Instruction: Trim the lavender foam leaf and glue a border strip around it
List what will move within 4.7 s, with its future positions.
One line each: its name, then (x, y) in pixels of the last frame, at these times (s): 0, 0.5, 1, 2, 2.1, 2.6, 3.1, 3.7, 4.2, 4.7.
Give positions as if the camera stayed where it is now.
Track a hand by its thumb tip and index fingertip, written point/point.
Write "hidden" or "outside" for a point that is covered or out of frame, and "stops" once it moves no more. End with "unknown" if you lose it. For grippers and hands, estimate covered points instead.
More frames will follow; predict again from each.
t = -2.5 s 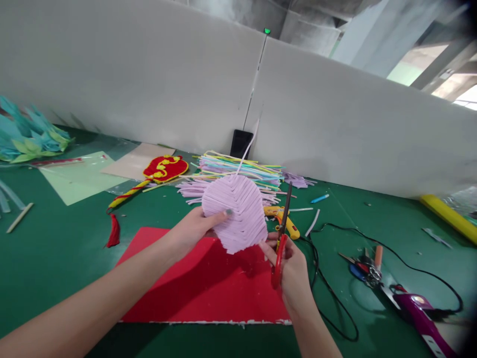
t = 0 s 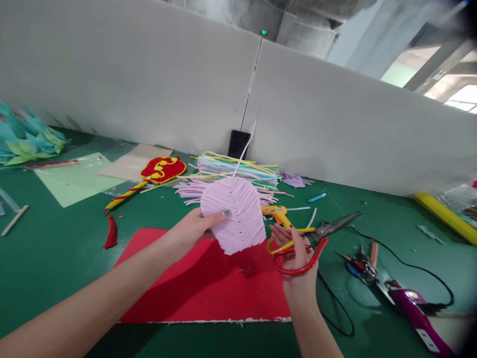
lavender leaf: (235, 214) (236, 211) (241, 222) stops
scissors with red and yellow handles: (317, 235) (306, 233) (303, 230) (306, 229) (303, 228) (302, 226) (289, 226) stops
left hand: (229, 213)/(232, 211) (229, 211)/(231, 208) (236, 223)/(238, 220) (233, 218)/(236, 215) stops
right hand: (292, 230)/(287, 230) (281, 233)/(280, 248) (274, 235)/(275, 234) (285, 232)/(284, 233) (281, 233)/(283, 229) (284, 233)/(280, 227) (268, 238)/(270, 231) (270, 239)/(272, 231) (277, 237)/(274, 232) (269, 239)/(271, 232)

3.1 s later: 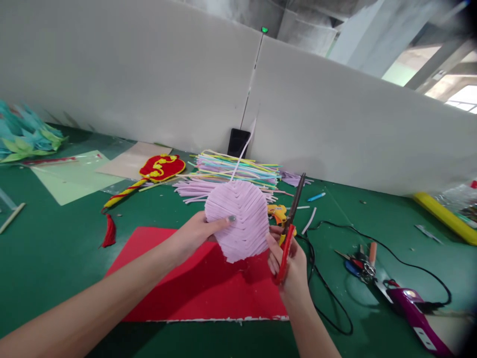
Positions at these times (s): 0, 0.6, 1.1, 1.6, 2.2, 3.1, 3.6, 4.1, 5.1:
lavender leaf: (240, 221) (240, 220) (240, 221) (240, 218) (241, 222) (240, 217) (243, 251) (227, 276) (223, 241)
scissors with red and yellow handles: (288, 225) (288, 225) (289, 224) (288, 224) (288, 223) (283, 220) (297, 221) (275, 226) (283, 232)
left hand: (234, 219)/(237, 217) (235, 219)/(237, 217) (235, 222)/(238, 213) (233, 220)/(237, 214) (237, 223)/(238, 220) (234, 220)/(238, 217) (234, 223)/(237, 222) (236, 240)/(230, 249) (228, 212)/(226, 215)
right hand: (267, 236)/(269, 230) (269, 238)/(271, 230) (276, 236)/(273, 231) (268, 238)/(270, 231) (266, 236)/(270, 229) (264, 238)/(271, 226) (275, 234)/(277, 224) (259, 243)/(261, 231) (271, 246)/(264, 235)

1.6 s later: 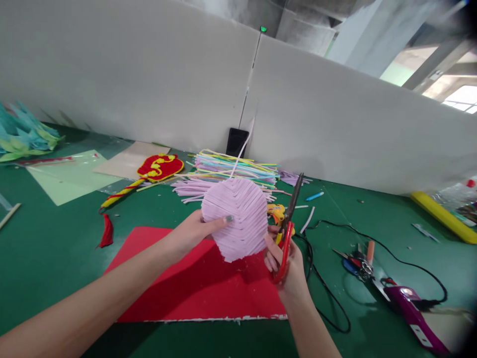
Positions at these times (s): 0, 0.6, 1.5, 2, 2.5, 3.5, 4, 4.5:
lavender leaf: (238, 218) (238, 222) (237, 217) (240, 251) (224, 276) (220, 240) (213, 236) (218, 237)
scissors with red and yellow handles: (286, 224) (285, 223) (281, 220) (295, 220) (273, 225) (280, 231) (269, 239) (257, 246)
left hand: (231, 220)/(235, 213) (234, 222)/(236, 220) (232, 220)/(236, 217) (231, 223)/(234, 221) (234, 240)/(228, 249) (226, 212)/(224, 215) (219, 203)/(219, 206) (224, 209)/(223, 210)
right hand: (266, 237)/(268, 230) (264, 236)/(268, 228) (262, 238)/(269, 225) (272, 233)/(275, 224) (257, 242)/(259, 231) (269, 245)/(262, 234) (260, 250)/(252, 241) (254, 253)/(242, 241)

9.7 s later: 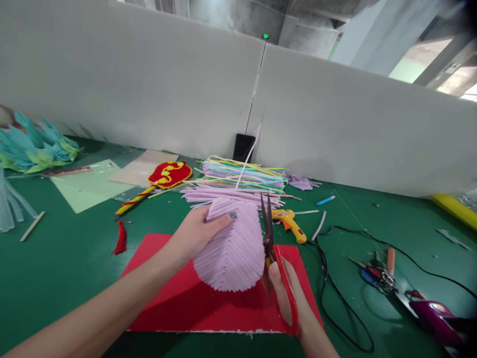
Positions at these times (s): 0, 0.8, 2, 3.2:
lavender leaf: (230, 247) (216, 235) (215, 257) (217, 262)
scissors with red and yellow handles: (271, 249) (286, 243) (287, 263) (287, 263)
left hand: (233, 217)/(235, 217) (218, 214)/(223, 218) (210, 236)/(209, 231) (214, 240)/(214, 234)
right hand: (266, 257)/(254, 251) (270, 249)/(272, 261) (264, 240)/(244, 245) (270, 240)/(274, 229)

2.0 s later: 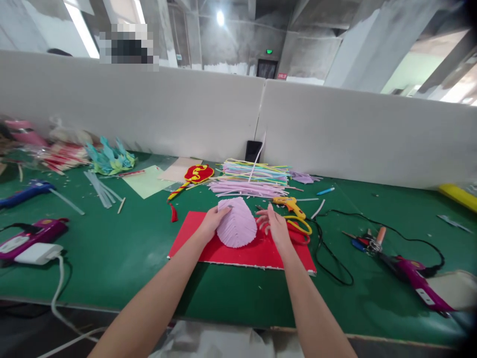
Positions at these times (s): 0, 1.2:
right hand: (269, 206)/(256, 216) (274, 209)/(277, 204)

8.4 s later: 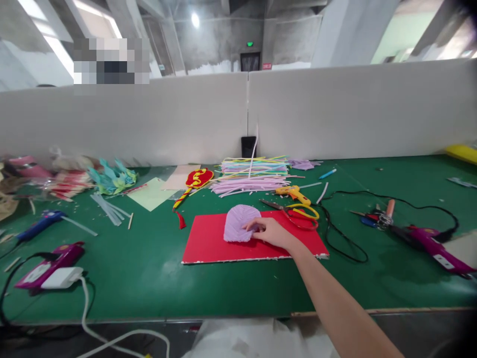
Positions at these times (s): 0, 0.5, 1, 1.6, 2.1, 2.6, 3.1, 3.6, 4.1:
lavender leaf: (241, 223) (242, 223) (255, 200) (249, 216) (250, 220) (246, 227) (244, 225) (244, 224) (244, 220)
long pale lavender pipe cleaner: (253, 153) (253, 153) (253, 153) (253, 153) (253, 153) (253, 153) (252, 157) (256, 162) (256, 171)
right hand: (253, 237)/(249, 233) (253, 234)/(249, 232) (272, 217)/(270, 213) (270, 205)/(272, 189) (262, 207)/(264, 204) (267, 188)/(264, 187) (252, 159)/(254, 156) (253, 170)/(254, 168) (248, 156)/(250, 153)

